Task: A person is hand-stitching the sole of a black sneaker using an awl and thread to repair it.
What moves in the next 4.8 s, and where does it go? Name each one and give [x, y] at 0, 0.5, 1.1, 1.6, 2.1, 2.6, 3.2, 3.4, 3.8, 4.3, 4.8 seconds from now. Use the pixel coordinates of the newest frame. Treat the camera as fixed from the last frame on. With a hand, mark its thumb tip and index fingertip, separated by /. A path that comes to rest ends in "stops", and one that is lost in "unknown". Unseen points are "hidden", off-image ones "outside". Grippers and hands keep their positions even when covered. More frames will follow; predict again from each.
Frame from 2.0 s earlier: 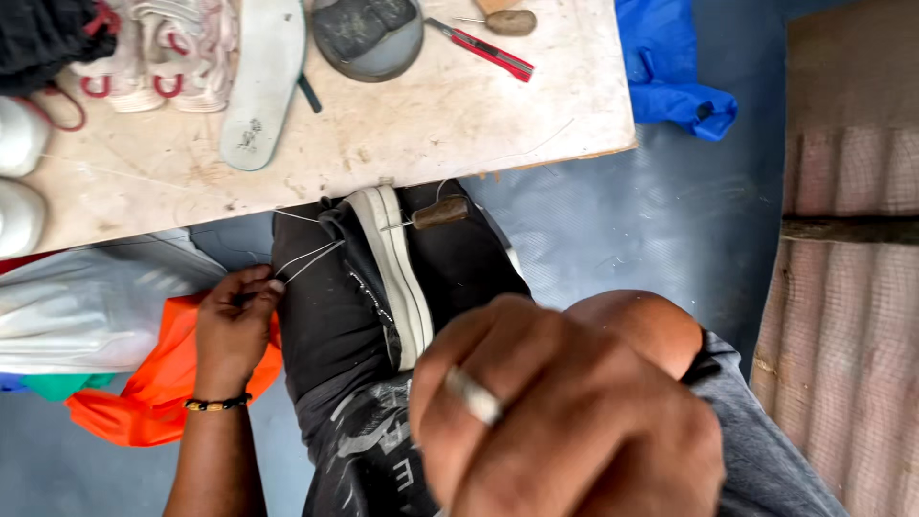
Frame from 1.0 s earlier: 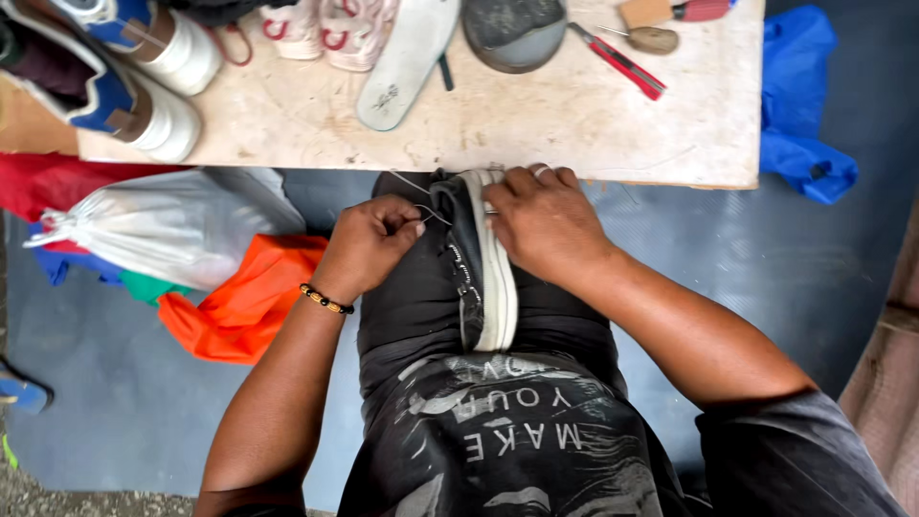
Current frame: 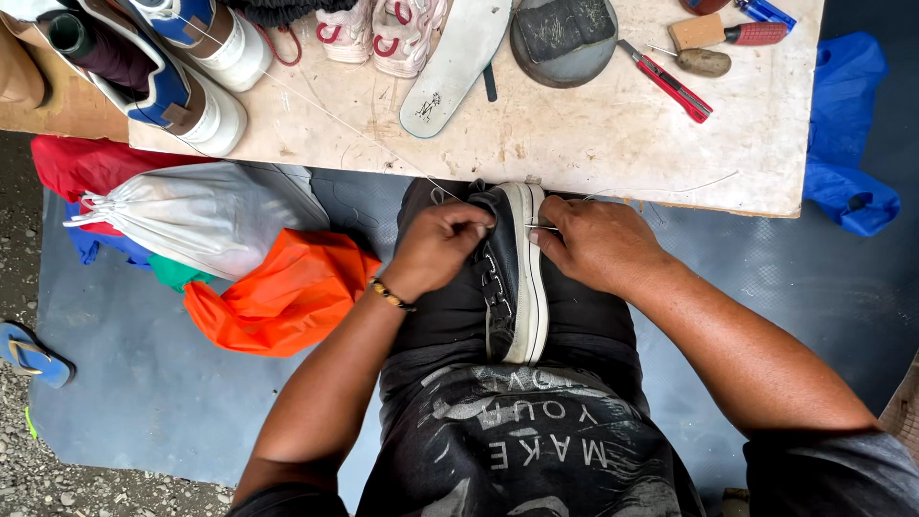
wooden-handled stitching awl: [549, 227] [581, 209] [561, 222] [585, 236] [825, 256] [566, 230] [586, 216] [566, 250] [564, 248] [544, 234] [530, 233]
white stitching thread: [445, 191] [447, 191] [439, 205] [555, 229] [582, 209] [486, 221] [557, 228] [431, 209] stops
left hand: [483, 229]/[492, 220] [491, 228]/[499, 215] [392, 191]/[392, 191] [484, 231]/[491, 225] [477, 226]/[477, 222] [489, 231]/[493, 215] [502, 221]/[481, 215] [529, 253]/[515, 239] [513, 247]/[508, 240] [511, 254]/[512, 243] [513, 250]/[516, 235]
right hand: [535, 234]/[548, 223] [540, 235]/[587, 224] [561, 225]/[552, 214] [583, 239]/[565, 233] [916, 228]/[911, 238] [547, 230]/[555, 242] [583, 223]/[574, 220] [560, 255]/[544, 224] [563, 251]/[540, 228] [567, 252]/[544, 236] [551, 238]/[542, 235]

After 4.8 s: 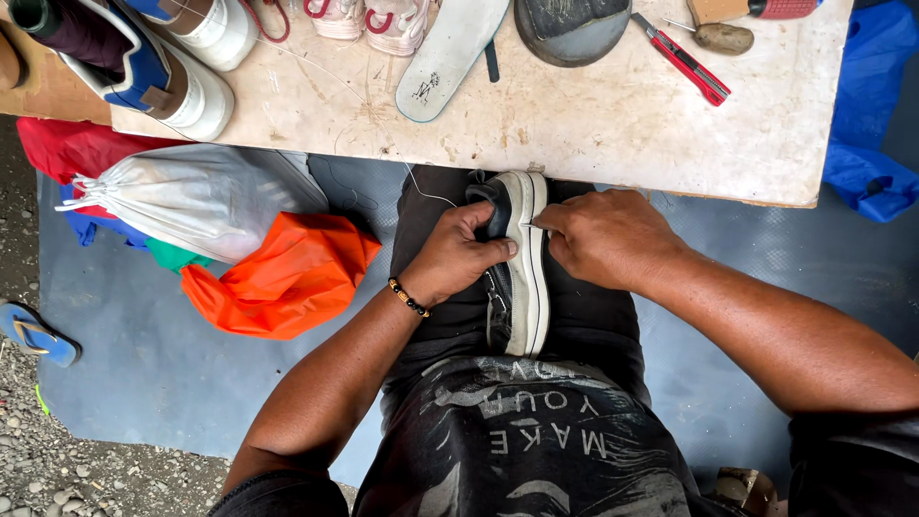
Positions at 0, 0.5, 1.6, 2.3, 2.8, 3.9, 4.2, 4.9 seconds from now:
wooden-handled stitching awl: [533, 225] [552, 227] [584, 219] [562, 217] [567, 230] [565, 232] [550, 234] [568, 226]
white stitching thread: [428, 195] [421, 181] [474, 220] [446, 194] [460, 192] [463, 205] [476, 193] [421, 217]
left hand: [515, 241]/[518, 225] [490, 213]/[472, 195] [486, 221]/[499, 210] [399, 180]/[402, 184] [422, 179]/[421, 197] [483, 209]/[463, 205] [462, 183]/[429, 201] [532, 255]/[507, 241]
right hand: [555, 231]/[545, 226] [556, 231]/[548, 220] [544, 231]/[592, 224] [569, 220]/[560, 210] [570, 227]/[560, 224] [541, 233]/[564, 253] [537, 234]/[561, 255] [544, 228]/[552, 236]

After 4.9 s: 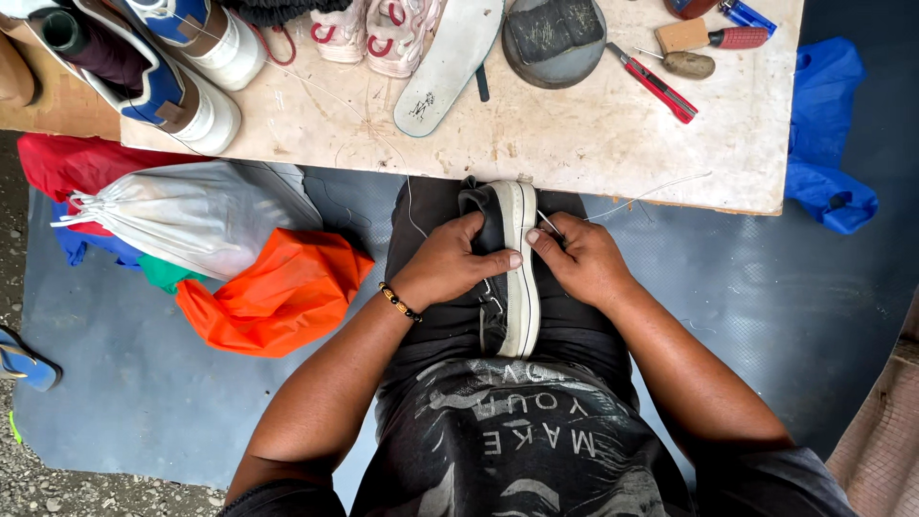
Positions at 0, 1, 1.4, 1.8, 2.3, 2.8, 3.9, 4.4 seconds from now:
wooden-handled stitching awl: [554, 230] [584, 218] [551, 249] [552, 250] [530, 233] [519, 236] [533, 237] [560, 259]
white stitching thread: [416, 224] [551, 231] [420, 221] [420, 221] [420, 221] [420, 221] [466, 227] [465, 232]
left hand: [522, 255]/[498, 244] [516, 252]/[506, 240] [516, 253]/[510, 239] [516, 253]/[510, 238] [515, 253]/[510, 240] [510, 251]/[503, 240] [483, 238]/[501, 232] [484, 232]/[476, 238]
right hand: [532, 232]/[540, 240] [585, 232]/[575, 228] [548, 251]/[528, 228] [553, 253]/[530, 233] [554, 247]/[532, 238] [536, 242]/[530, 241] [527, 244]/[538, 233] [551, 251]/[544, 268]

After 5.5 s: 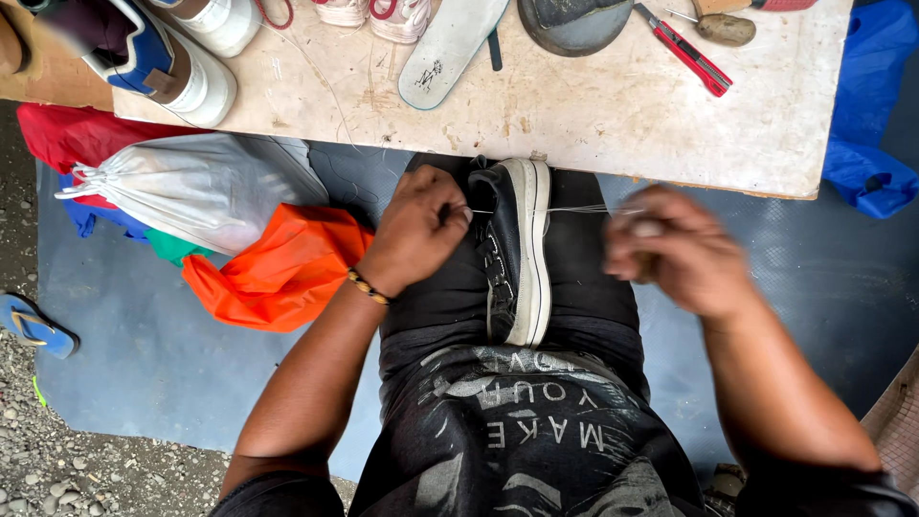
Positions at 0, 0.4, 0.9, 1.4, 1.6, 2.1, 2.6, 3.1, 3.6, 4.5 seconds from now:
wooden-handled stitching awl: [640, 237] [621, 206] [549, 228] [563, 241] [562, 243] [547, 230] [531, 226] [550, 226] [544, 226] [583, 214]
white stitching thread: [574, 210] [572, 211] [485, 199] [415, 206] [415, 206] [415, 206] [415, 206] [441, 196] [460, 207] [478, 214]
left hand: [468, 215]/[457, 215] [473, 214]/[481, 201] [471, 189]/[440, 200] [520, 242]/[510, 228] [510, 241]/[503, 233] [510, 239]/[504, 235] [513, 239]/[507, 233] [467, 219]/[451, 191] [428, 204]/[437, 203] [488, 219]/[502, 204]
right hand: [644, 232]/[622, 220] [602, 226]/[598, 212] [536, 226]/[560, 247] [559, 248]/[543, 216] [562, 245]/[540, 222] [572, 243]/[548, 224] [554, 233]/[546, 232] [555, 231]/[552, 222] [554, 229]/[553, 222] [544, 234]/[586, 231]

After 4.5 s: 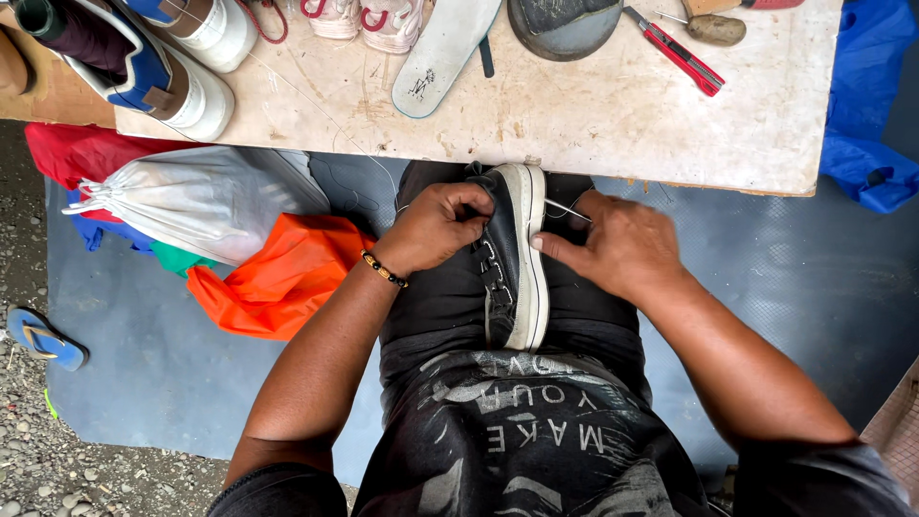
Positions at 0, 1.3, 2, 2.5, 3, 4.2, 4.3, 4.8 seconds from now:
wooden-handled stitching awl: [577, 214] [654, 227] [555, 228] [546, 233] [580, 218] [545, 238] [542, 235] [525, 234]
white stitching thread: [475, 217] [569, 214] [472, 215] [474, 209] [551, 221] [407, 200] stops
left hand: [485, 221]/[498, 206] [419, 189]/[431, 204] [478, 220]/[479, 216] [469, 204]/[439, 205] [495, 208]/[477, 197] [508, 248]/[500, 241] stops
right hand: [539, 235]/[581, 230] [654, 240]/[645, 218] [540, 229]/[550, 247] [532, 234]/[558, 257] [574, 224]/[565, 215] [568, 248]/[539, 231] [570, 246]/[541, 232] [550, 244]/[538, 239]

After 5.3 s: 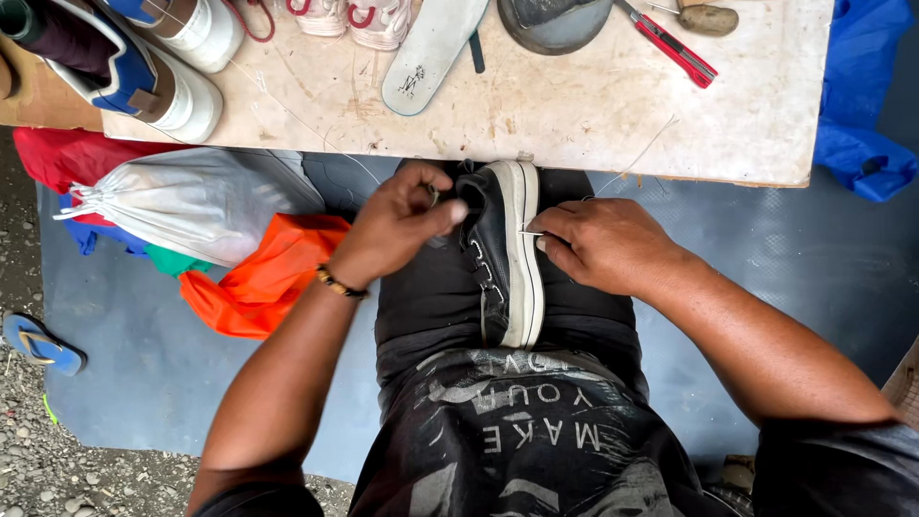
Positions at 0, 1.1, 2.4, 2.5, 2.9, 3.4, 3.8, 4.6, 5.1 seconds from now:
wooden-handled stitching awl: [536, 234] [533, 233] [549, 235] [557, 242] [556, 265] [559, 241] [549, 229] [549, 231] [566, 241]
white stitching thread: [428, 192] [468, 220] [445, 210] [453, 213] [466, 212] [459, 208] stops
left hand: [462, 211]/[448, 190] [473, 233]/[500, 216] [411, 195]/[413, 178] [442, 217]/[445, 197] [449, 211]/[446, 211] [433, 203]/[433, 204] stops
right hand: [541, 238]/[537, 230] [530, 240]/[539, 230] [558, 237]/[543, 226] [551, 242]/[535, 230] [561, 268]/[545, 258] [552, 245]/[543, 231] [557, 231]/[547, 224] [560, 231]/[547, 226] [572, 250]/[560, 245]

